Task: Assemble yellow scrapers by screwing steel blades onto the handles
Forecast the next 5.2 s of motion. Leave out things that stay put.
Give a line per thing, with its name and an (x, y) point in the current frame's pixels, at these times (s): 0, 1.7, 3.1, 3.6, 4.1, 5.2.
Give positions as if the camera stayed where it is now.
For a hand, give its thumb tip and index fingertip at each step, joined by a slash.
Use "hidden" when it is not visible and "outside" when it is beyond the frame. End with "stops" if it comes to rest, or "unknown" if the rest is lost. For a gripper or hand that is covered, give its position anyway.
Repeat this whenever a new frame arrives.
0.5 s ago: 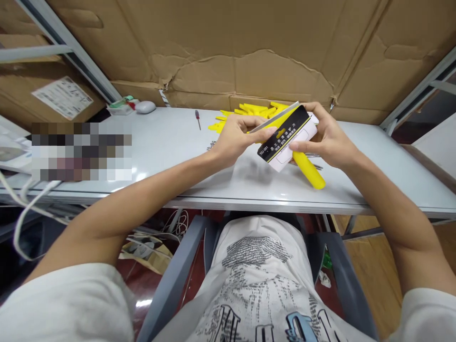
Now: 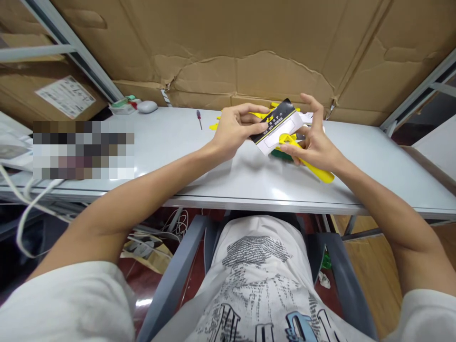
yellow scraper with black and white card sleeve: (292, 144) (340, 138) (341, 145) stops
yellow scraper handle: hidden hidden (257, 112) (260, 130) (239, 161) (241, 171)
left hand: (273, 131)/(269, 115) (238, 115)/(240, 108) (245, 94)/(241, 90) (253, 98)/(251, 83) (267, 141)/(265, 129) (242, 136)/(240, 125)
right hand: (280, 151)/(293, 99) (319, 109)/(327, 118) (265, 145)/(257, 134) (258, 159)/(249, 156) (290, 129)/(288, 130) (295, 120)/(293, 124)

